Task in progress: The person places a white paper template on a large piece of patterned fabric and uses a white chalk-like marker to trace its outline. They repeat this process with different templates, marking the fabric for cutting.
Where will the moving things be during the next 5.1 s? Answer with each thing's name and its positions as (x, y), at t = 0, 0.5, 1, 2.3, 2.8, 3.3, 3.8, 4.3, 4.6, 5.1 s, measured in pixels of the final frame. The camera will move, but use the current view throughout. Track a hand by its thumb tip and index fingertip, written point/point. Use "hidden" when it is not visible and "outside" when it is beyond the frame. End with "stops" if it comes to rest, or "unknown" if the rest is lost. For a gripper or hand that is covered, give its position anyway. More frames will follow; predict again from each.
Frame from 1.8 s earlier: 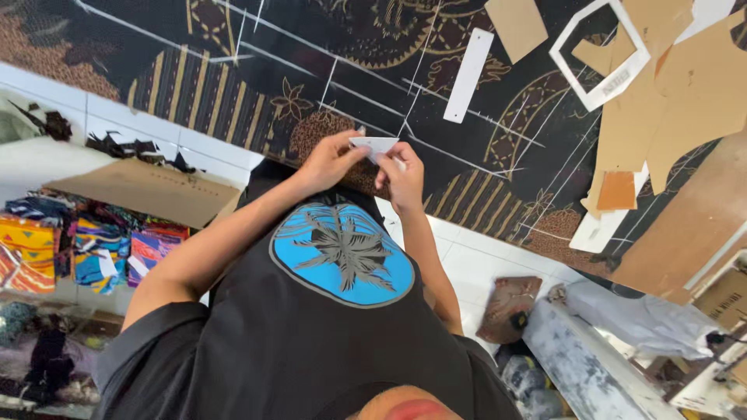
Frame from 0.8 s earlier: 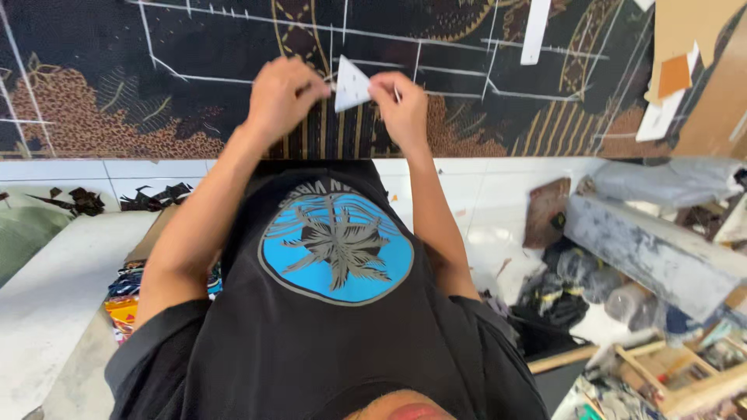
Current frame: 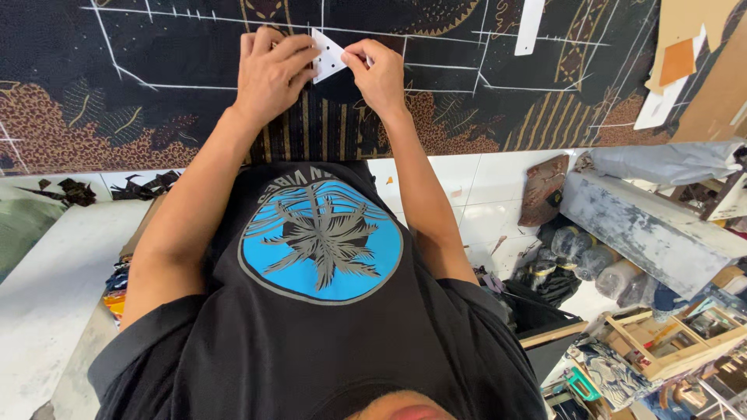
white tailor's chalk: (369, 61) (366, 60) (366, 62) (367, 63) (382, 39) (316, 26) (314, 26) (336, 82) (315, 87) (369, 71)
right hand: (344, 56)/(346, 54) (345, 54)/(346, 52) (343, 54)/(346, 53) (344, 55)/(346, 52) (366, 44)/(372, 21) (321, 30)/(323, 23) (327, 42)/(319, 26) (354, 85)/(345, 78) (329, 100)/(323, 91) (374, 74)/(373, 69)

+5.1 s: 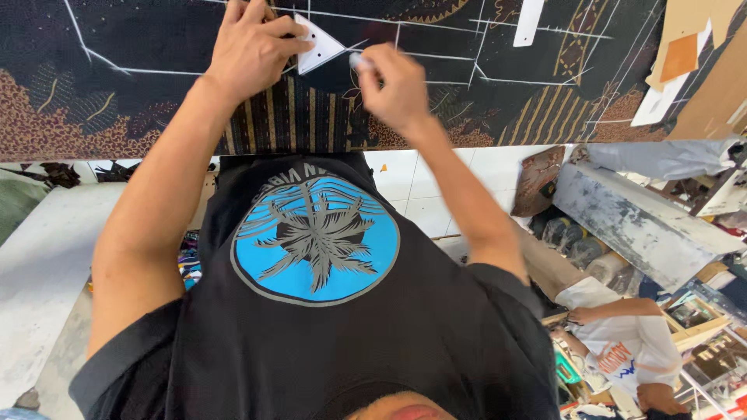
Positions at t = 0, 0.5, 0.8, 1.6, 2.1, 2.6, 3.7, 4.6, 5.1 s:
white triangular template with holes and string: (317, 45) (319, 42) (317, 47) (300, 149) (242, 122) (18, 141) (15, 13) (7, 9) (17, 8)
white tailor's chalk: (357, 61) (303, 61) (311, 86) hidden hidden hidden hidden (152, 31) outside
left hand: (287, 48)/(303, 45) (285, 47)/(297, 46) (293, 43)/(301, 35) (288, 159)/(285, 153) (241, 150)/(245, 142) (16, 129)/(20, 112) (5, 11)/outside (38, 74)/(13, 33) (70, 96)/(26, 31)
right hand: (363, 64)/(362, 59) (299, 66)/(304, 50) (309, 88)/(312, 75) (318, 147)/(321, 147) (267, 138)/(271, 142) (28, 147)/(4, 90) (36, 9)/(54, 11) (140, 35)/outside outside

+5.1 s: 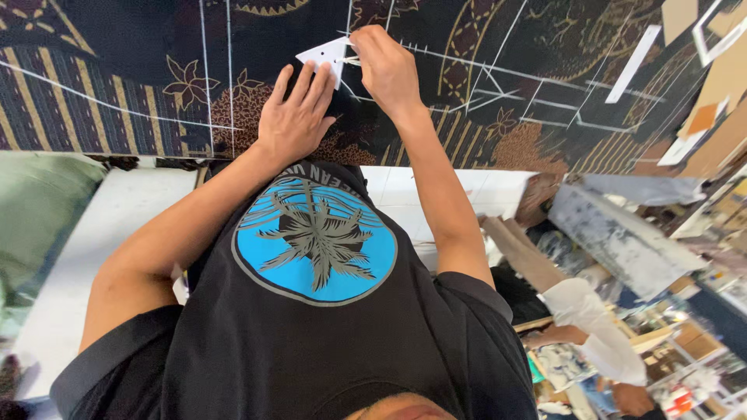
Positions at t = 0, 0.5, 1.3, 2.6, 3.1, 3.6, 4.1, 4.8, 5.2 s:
white triangular template with holes and string: (327, 56) (318, 59) (334, 63) (336, 54) (339, 88) (321, 160) (368, 180) (482, 224) (584, 115)
white tailor's chalk: (350, 42) (317, 69) (354, 84) (305, 53) (411, 130) hidden hidden hidden hidden
left hand: (332, 119)/(331, 74) (325, 118)/(324, 77) (317, 67)/(325, 65) (325, 61)/(320, 49) (327, 91)/(325, 70) (328, 169)/(328, 162) (391, 197)/(389, 196) (504, 241)/(501, 237) (604, 139)/(601, 133)
right hand: (359, 45)/(356, 39) (320, 58)/(312, 51) (351, 86)/(357, 83) (299, 66)/(306, 62) (416, 129)/(414, 118) (338, 174)/(341, 177) (393, 204)/(389, 199) (501, 246)/(496, 242) (550, 233)/(546, 228)

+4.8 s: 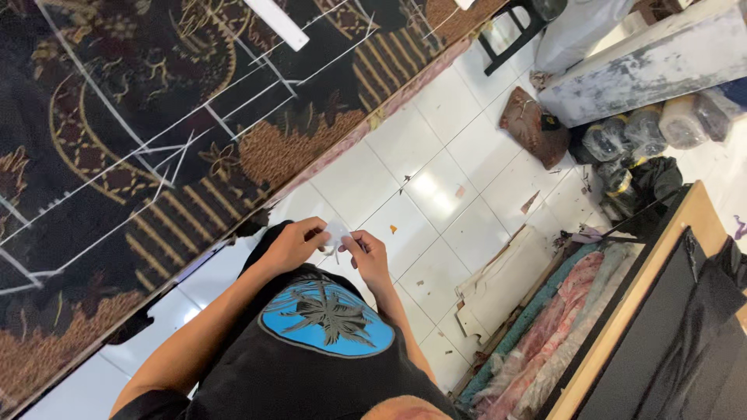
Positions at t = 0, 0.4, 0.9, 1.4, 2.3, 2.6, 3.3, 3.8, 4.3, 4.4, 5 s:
white triangular template with holes and string: (334, 236) (302, 79) (282, 28) (320, 101) (284, 77) outside outside outside outside outside hidden
white rectangular strip template: (275, 20) (275, 20) (283, 4) (315, 97) (271, 76) outside outside outside outside outside hidden
notched rectangular brown cardboard template: outside outside outside outside outside outside (282, 51) outside outside outside hidden
left hand: (326, 235)/(325, 234) (294, 77)/(290, 77) (294, 19)/(270, 5) (320, 86)/(311, 79) (278, 63)/(262, 58) outside (330, 197)/(330, 200) (329, 202)/(331, 204) (381, 240)/(374, 239) (388, 248)/(385, 242) (346, 369)/(346, 359)
right hand: (346, 238)/(343, 240) (390, 174)/(387, 175) (397, 98)/(395, 99) outside outside outside (296, 31)/(287, 32) (298, 96)/(301, 99) (328, 182)/(321, 179) (320, 195)/(315, 192) (291, 291)/(291, 288)

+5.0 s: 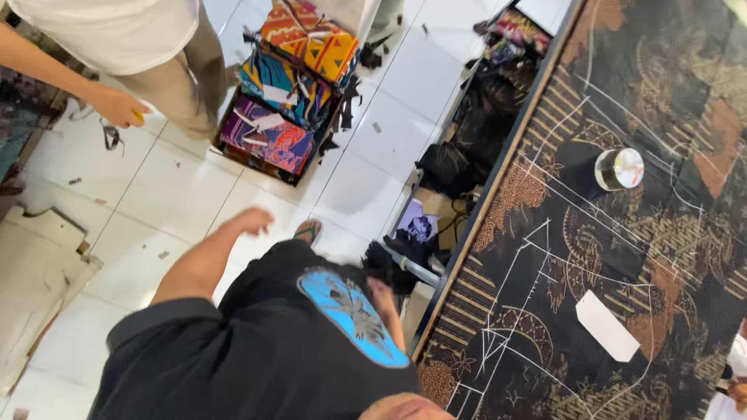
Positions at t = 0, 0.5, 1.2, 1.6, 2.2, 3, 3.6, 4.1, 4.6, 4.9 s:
left hand: (282, 223)/(280, 226) (347, 171)/(341, 177) (438, 35)/(426, 48) outside outside outside outside outside outside outside
right hand: (363, 281)/(361, 278) (410, 190)/(409, 193) (466, 82)/(462, 88) (503, 33)/(498, 42) outside outside outside outside outside outside

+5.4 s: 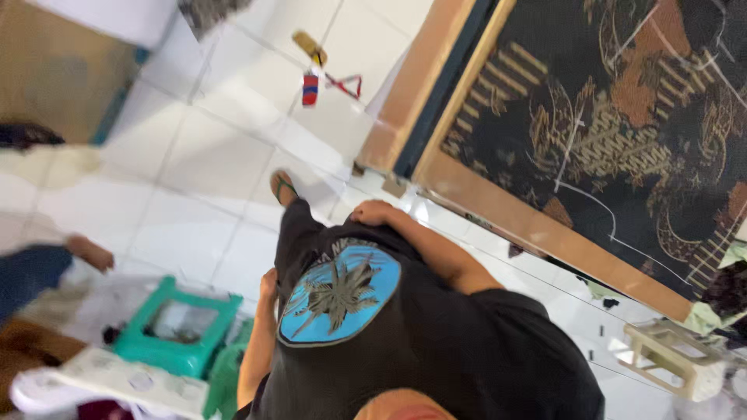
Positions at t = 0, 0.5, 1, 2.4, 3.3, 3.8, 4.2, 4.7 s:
left hand: (288, 246)/(295, 247) (192, 54)/(196, 57) outside outside outside outside outside outside
right hand: (350, 220)/(351, 217) (325, 126)/(326, 129) (362, 19)/(365, 33) outside outside outside outside outside

